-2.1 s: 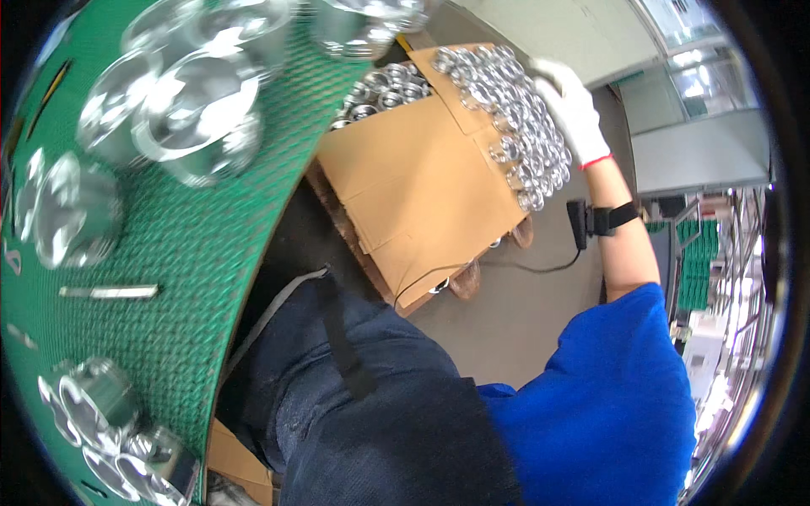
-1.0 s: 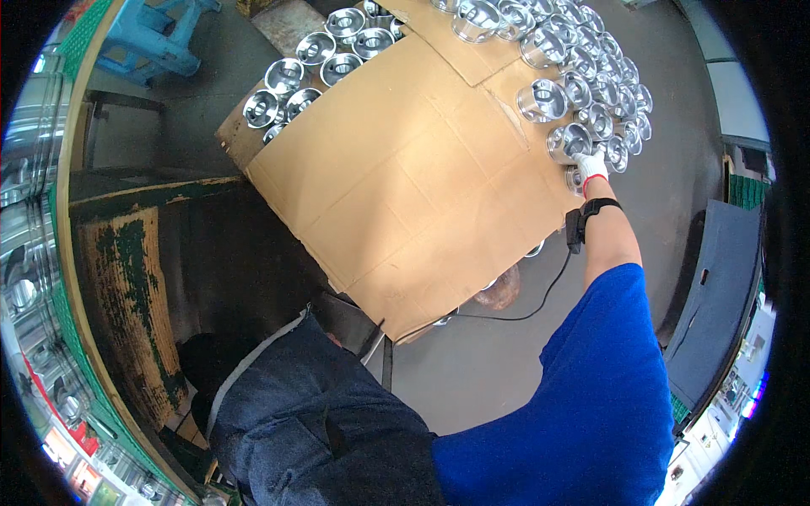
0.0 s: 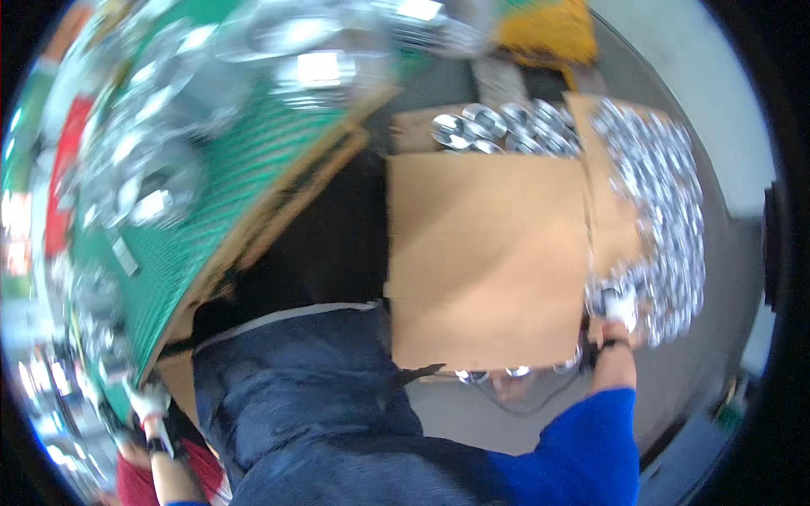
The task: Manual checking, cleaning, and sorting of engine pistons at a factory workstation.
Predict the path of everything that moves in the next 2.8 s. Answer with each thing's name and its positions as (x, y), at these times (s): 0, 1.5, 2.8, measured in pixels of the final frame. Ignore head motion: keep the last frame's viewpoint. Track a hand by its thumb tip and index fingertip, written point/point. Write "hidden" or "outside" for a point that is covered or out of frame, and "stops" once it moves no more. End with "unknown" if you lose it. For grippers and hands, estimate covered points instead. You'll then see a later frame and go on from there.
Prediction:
pair of aluminium pistons: (613, 301) (67, 182) hidden
left hand: (134, 374)/(139, 368) (135, 381)/(126, 371) (140, 446)/(144, 440)
right hand: (609, 292)/(626, 279) (59, 206)/(50, 177) (408, 283)/(402, 272)

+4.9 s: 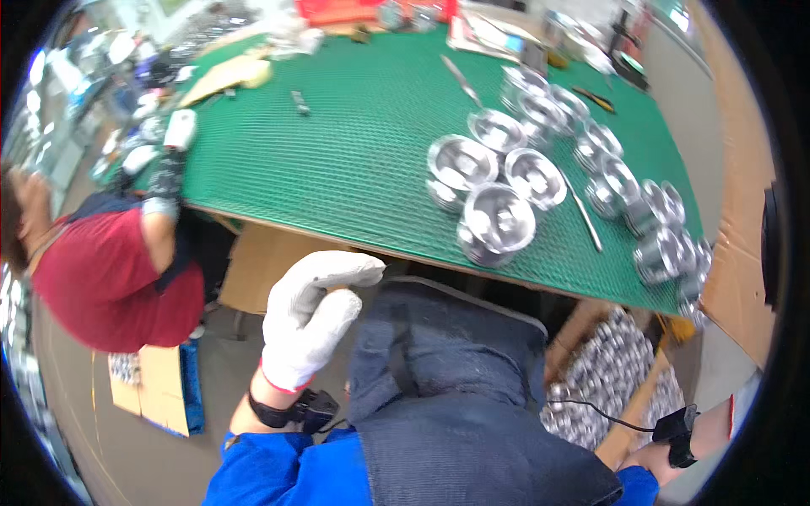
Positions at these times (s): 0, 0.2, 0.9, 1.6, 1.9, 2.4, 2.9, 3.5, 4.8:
brown cardboard sheet: hidden (510, 124) (516, 490) (300, 261) (378, 206) stops
thin metal deburring tool: (582, 211) (582, 211) (582, 211) (582, 211) (590, 202) (612, 203) (590, 218) (536, 225) (555, 261)
aluminium piston: (496, 224) (496, 224) (496, 224) (496, 224) (496, 224) (496, 224) (496, 224) (479, 216) (479, 208)
aluminium piston: (459, 171) (459, 171) (459, 171) (459, 171) (459, 171) (472, 173) (474, 134) stops
aluminium piston: (534, 180) (534, 180) (534, 180) (534, 180) (534, 180) (534, 180) (571, 196) (582, 195) (582, 195)
left hand: (379, 316)/(400, 284) (348, 397)/(323, 371) (230, 349)/(217, 330) (245, 223)/(245, 220) (307, 265)/(308, 259) (442, 235)/(458, 224) (444, 206)/(485, 186) (462, 199)/(460, 192) (508, 298)/(493, 254)

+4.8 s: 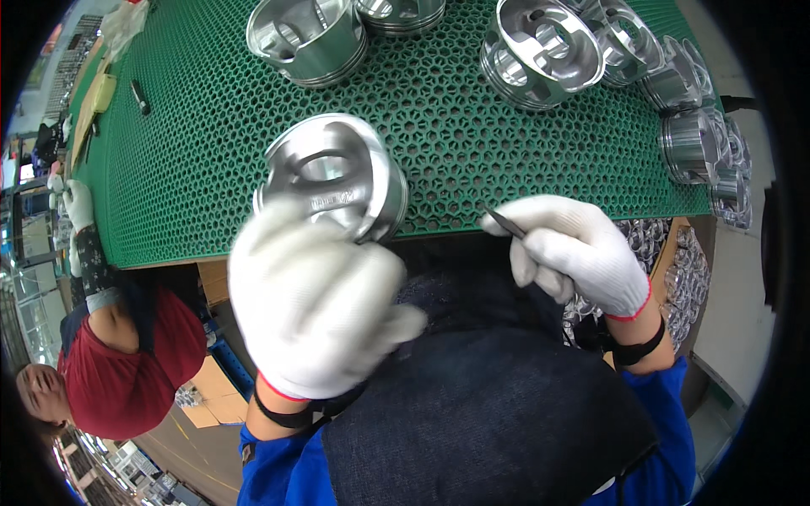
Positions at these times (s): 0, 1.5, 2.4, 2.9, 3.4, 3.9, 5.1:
thin metal deburring tool: (513, 228) (469, 109) (456, 206) (468, 202) (480, 199) (490, 195) hidden
aluminium piston: (332, 180) (432, 176) (418, 183) (345, 170) (359, 182) (436, 207) (127, 195)
left hand: (438, 317)/(384, 261) (411, 139)/(419, 101) (408, 154)/(422, 116) (332, 127)/(318, 50) (300, 210)/(275, 156) (424, 186)/(456, 130) (230, 235)/(179, 191)
right hand: (533, 232)/(492, 220) (499, 135)/(448, 113) (482, 224)/(458, 192) (529, 246)/(498, 220) (519, 297)/(507, 311) (495, 212)/(492, 219) (532, 298)/(502, 264)

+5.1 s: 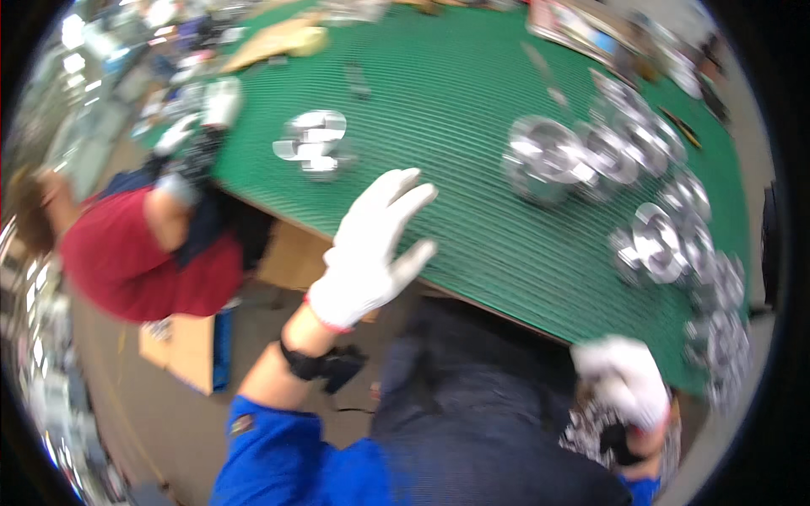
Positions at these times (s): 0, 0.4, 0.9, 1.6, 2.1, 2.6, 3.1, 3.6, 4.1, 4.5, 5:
thin metal deburring tool: hidden hidden (596, 320) (581, 334) (570, 345) (614, 303) (608, 315) (587, 306) (616, 327) (609, 333) (599, 343)
aluminium piston: (542, 158) (542, 158) (519, 237) (520, 288) (549, 259) (547, 246) (520, 256) (572, 292) (570, 282) (563, 252) (580, 295)
left hand: (424, 243)/(430, 188) (490, 133)/(538, 122) (497, 262)/(489, 253) (505, 347)/(516, 328) (533, 359)/(538, 314) (528, 290)/(523, 277) (502, 240)/(517, 207) (576, 277)/(585, 263) (586, 264)/(602, 240) (541, 291)/(523, 205) (574, 275)/(599, 254)
right hand: (590, 392)/(582, 365) (605, 330)/(603, 301) (606, 341)/(604, 313) (557, 344)/(557, 315) (586, 359)/(568, 337) (585, 288)/(578, 264) (612, 321)/(595, 299) (590, 322)/(589, 297) (620, 334)/(615, 315) (611, 346)/(603, 326) (602, 356)/(590, 332)

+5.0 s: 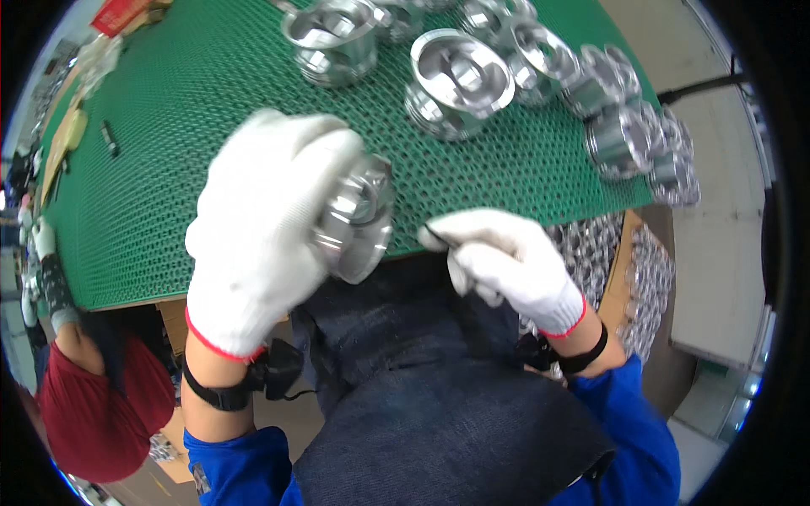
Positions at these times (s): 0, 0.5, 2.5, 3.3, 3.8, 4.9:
thin metal deburring tool: (443, 239) hidden (390, 258) (393, 244) (395, 235) (445, 250)
aluminium piston: (351, 218) (356, 204) (97, 209) stops
aluminium piston: (457, 83) (457, 83) (328, 251) (301, 193) (305, 207) (423, 190)
left hand: (340, 192)/(350, 145) (346, 175)/(359, 136) (357, 310)/(341, 298) (287, 245)/(272, 233) (338, 272)/(330, 254) (402, 178)/(392, 153)
right hand: (458, 252)/(423, 232) (424, 267)/(404, 250) (423, 267)/(386, 244) (477, 195)/(436, 158) (426, 220)/(394, 211) (462, 249)/(448, 243)

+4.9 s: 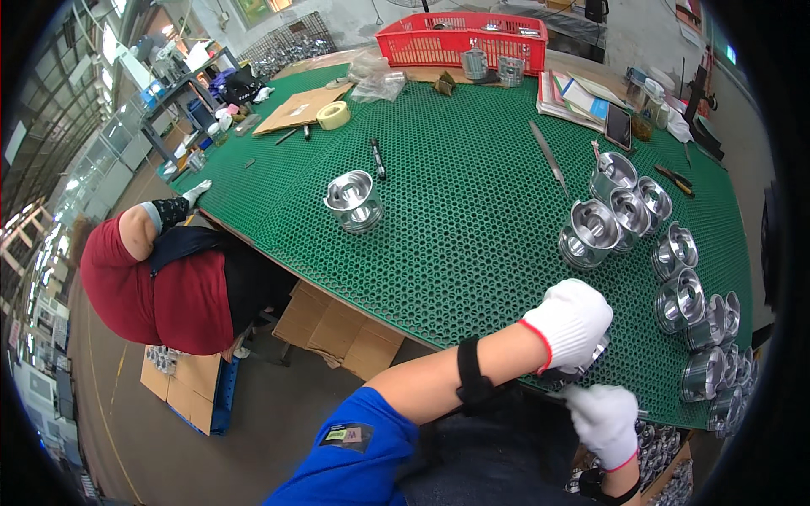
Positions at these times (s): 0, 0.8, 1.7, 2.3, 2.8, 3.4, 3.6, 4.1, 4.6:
thin metal deburring tool: (570, 398) (567, 427) (552, 402) (616, 360) (615, 365) (613, 371) (620, 367) (592, 342) (592, 350)
aluminium piston: (585, 354) (535, 321) (569, 348) (511, 314) (371, 183) (328, 184) stops
aluminium piston: (589, 233) (589, 233) (589, 233) (589, 233) (589, 233) (572, 232) (575, 291) (531, 320) (509, 348)
left hand: (578, 341)/(581, 323) (497, 317)/(495, 272) (566, 328)/(584, 307) (462, 427)/(503, 389) (379, 210)/(366, 196) (522, 208)/(537, 206) (525, 307)/(544, 297) (529, 304)/(529, 298) (511, 398)/(518, 382)
right hand: (579, 402)/(575, 395) (563, 432)/(550, 440) (554, 408)/(570, 410) (618, 366)/(622, 361) (620, 378)/(628, 372) (599, 366)/(612, 375) (619, 371)/(624, 368) (575, 342)/(573, 318) (557, 391)/(544, 375)

